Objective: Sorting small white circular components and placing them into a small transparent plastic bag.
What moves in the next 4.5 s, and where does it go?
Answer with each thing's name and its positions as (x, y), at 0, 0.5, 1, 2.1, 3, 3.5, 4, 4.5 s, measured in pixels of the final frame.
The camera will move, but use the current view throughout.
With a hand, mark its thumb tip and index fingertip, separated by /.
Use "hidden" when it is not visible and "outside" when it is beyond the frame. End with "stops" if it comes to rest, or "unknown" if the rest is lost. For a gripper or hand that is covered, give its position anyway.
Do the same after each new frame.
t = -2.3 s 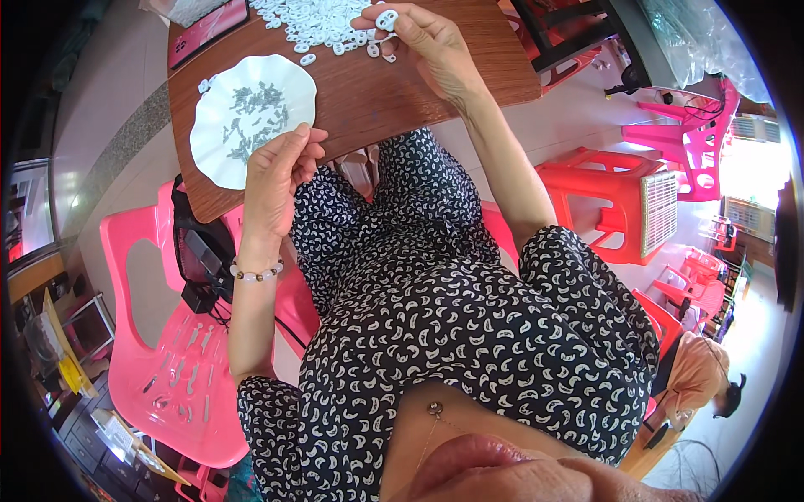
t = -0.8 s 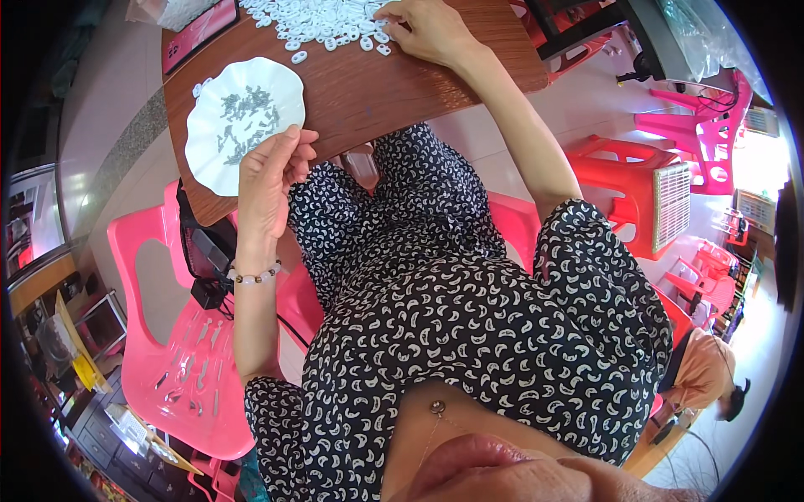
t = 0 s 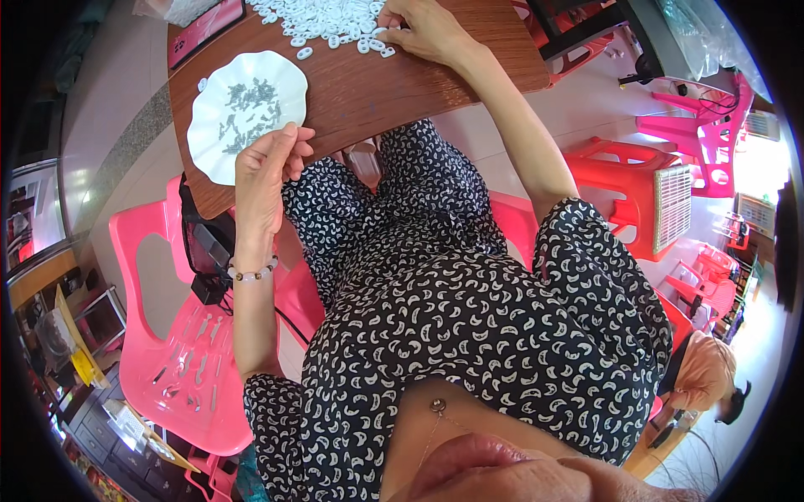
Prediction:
small white plastic cord lock insert: hidden hidden (390, 50) hidden (294, 99) (300, 100) (306, 100) (313, 101)
left hand: (292, 126)/(309, 133) (291, 130)/(310, 136) (265, 118)/(265, 111) (242, 106)/(248, 110) (279, 96)/(287, 97) (292, 104)/(302, 103) (291, 114)/(303, 117) (297, 109)/(307, 105)
right hand: (389, 28)/(394, 22) (387, 38)/(387, 35) (372, 56)/(370, 47) (361, 24)/(373, 24) (312, 105)/(306, 91) (318, 104)/(320, 96) (321, 120)/(324, 110) (319, 103)/(326, 100)

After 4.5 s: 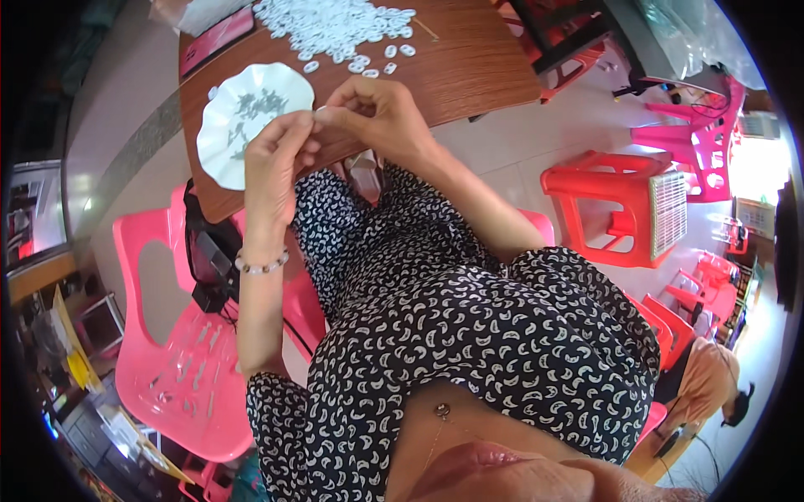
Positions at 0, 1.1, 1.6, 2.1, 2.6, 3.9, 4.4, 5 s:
small white plastic cord lock insert: (319, 112) (334, 121) (333, 122) (337, 116) (332, 120) (403, 88) (368, 106) (352, 123)
white oval cord lock shell: hidden hidden hidden hidden hidden hidden (331, 108) (333, 124)
tiny metal spring: hidden hidden hidden (326, 118) hidden (393, 88) (358, 107) (343, 124)
left hand: (304, 119)/(314, 116) (323, 125)/(331, 126) (328, 122)/(332, 123) (316, 119)/(330, 123) (318, 124)/(326, 126) (371, 81)/(367, 72) (326, 106)/(330, 98) (319, 126)/(331, 114)
right hand: (326, 114)/(332, 111) (343, 119)/(348, 121) (342, 119)/(346, 119) (343, 114)/(345, 117) (339, 117)/(341, 122) (412, 87)/(406, 93) (374, 103)/(373, 113) (357, 122)/(364, 130)

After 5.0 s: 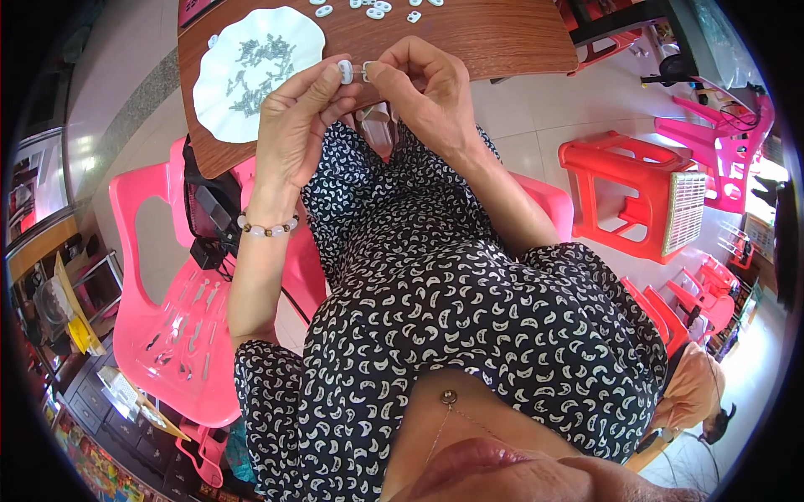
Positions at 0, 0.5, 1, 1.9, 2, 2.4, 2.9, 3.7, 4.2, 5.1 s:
small white plastic cord lock insert: (368, 72) (372, 72) (374, 75) (385, 86) (387, 87) (390, 90) (395, 94) hidden hidden hidden
white oval cord lock shell: (345, 72) (350, 72) (353, 73) (371, 83) (375, 84) (379, 87) (386, 92) (396, 93) (383, 81) (387, 86)
left hand: (329, 73)/(344, 60) (338, 74)/(347, 63) (341, 73)/(348, 64) (347, 80)/(367, 82) (347, 81)/(368, 84) (354, 84)/(374, 90) (370, 89)/(382, 98) (373, 94)/(390, 95) (362, 81)/(381, 90) (374, 86)/(384, 87)
right hand: (374, 70)/(381, 80) (378, 72)/(385, 77) (380, 74)/(386, 76) (378, 100)/(366, 65) (381, 106)/(366, 68) (379, 106)/(370, 74) (382, 115)/(358, 74) (386, 107)/(359, 83) (391, 86)/(357, 73) (395, 93)/(354, 82)

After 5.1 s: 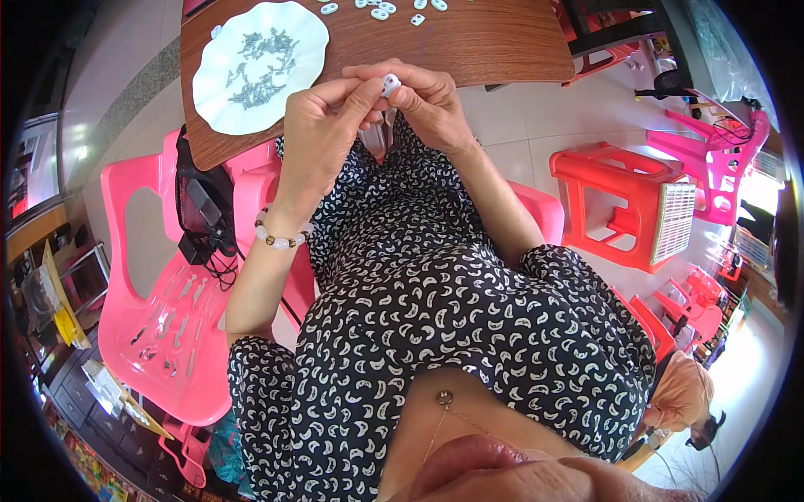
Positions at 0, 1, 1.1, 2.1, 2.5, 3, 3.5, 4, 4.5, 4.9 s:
left hand: (379, 85)/(388, 87) (319, 78)/(341, 81) (316, 79)/(338, 81) (312, 89)/(333, 95) (314, 74)/(325, 72) (282, 64)/(280, 62) (229, 53)/(234, 54) (248, 57)/(249, 62) (336, 81)/(349, 92) (335, 81)/(353, 89)
right hand: (399, 93)/(358, 79) outside outside outside outside outside outside (358, 5)/(356, 3) (344, 85)/(350, 75) (354, 82)/(356, 73)

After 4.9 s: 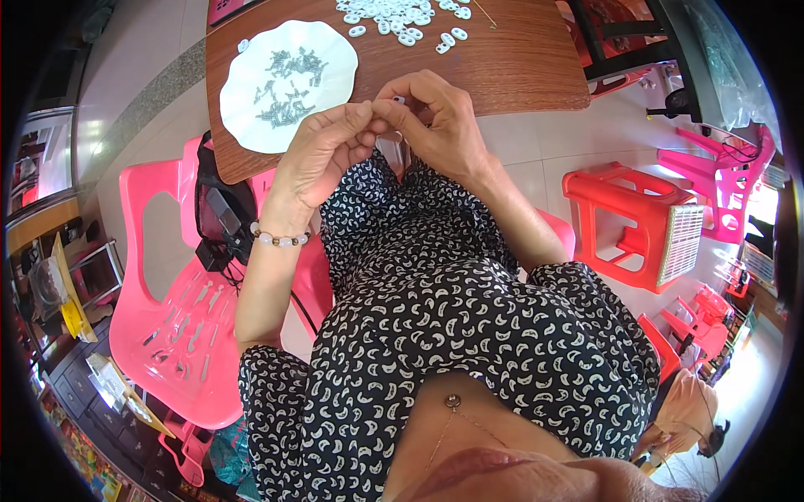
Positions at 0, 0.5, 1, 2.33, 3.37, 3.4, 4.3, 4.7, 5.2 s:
small white plastic cord lock insert: (398, 100) (395, 98) (395, 110) (393, 120) (398, 110) (398, 110) (446, 90) (453, 92) (430, 89)
tiny metal spring: hidden hidden hidden hidden (387, 111) (387, 111) (436, 88) (445, 89) (419, 85)
left hand: (363, 106)/(379, 114) (373, 106)/(378, 109) (380, 110)/(383, 115) (383, 119)/(382, 123) (370, 106)/(380, 117) (372, 107)/(381, 117) (402, 65)/(398, 49) (403, 41)/(399, 34) (378, 72)/(392, 77)
right hand: (380, 108)/(383, 99) (400, 101)/(392, 88) (404, 108)/(398, 105) (400, 119)/(406, 120) (405, 108)/(407, 112) (405, 108)/(406, 113) (452, 90)/(448, 98) (463, 92)/(457, 100) (438, 87)/(436, 97)

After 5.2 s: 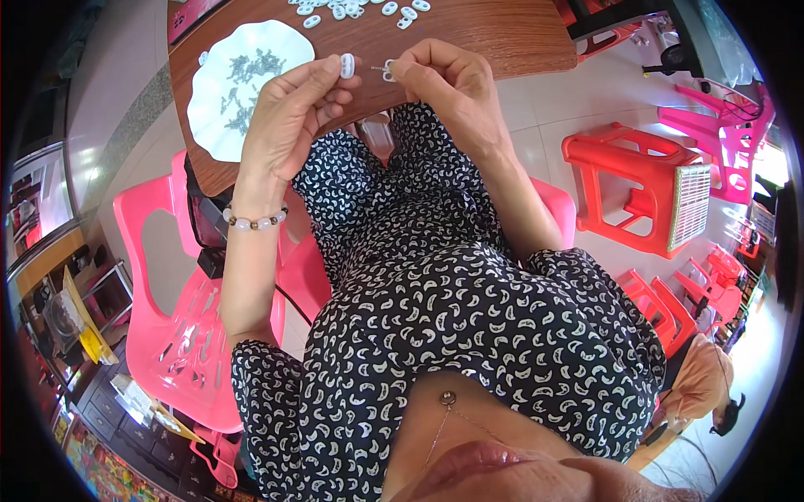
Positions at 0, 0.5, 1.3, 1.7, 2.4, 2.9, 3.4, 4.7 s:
small white plastic cord lock insert: (389, 70) (380, 81) (381, 86) (380, 87) (380, 89) (379, 91) stops
white oval cord lock shell: (347, 65) (356, 79) (356, 83) (358, 85) (358, 84) (358, 87) stops
tiny metal spring: (377, 68) (369, 82) (370, 83) (370, 86) (370, 88) stops
left hand: (332, 62)/(351, 64) (338, 78)/(354, 79) (346, 79)/(357, 80) (348, 81)/(358, 81) (350, 80)/(358, 81) (350, 82)/(358, 82) (344, 84)/(359, 85) (349, 87)/(361, 88)
right hand: (397, 67)/(399, 78) (387, 80)/(393, 87) (388, 86)/(395, 92) (387, 88)/(393, 95) (386, 90)/(394, 94) (386, 91)/(393, 96) stops

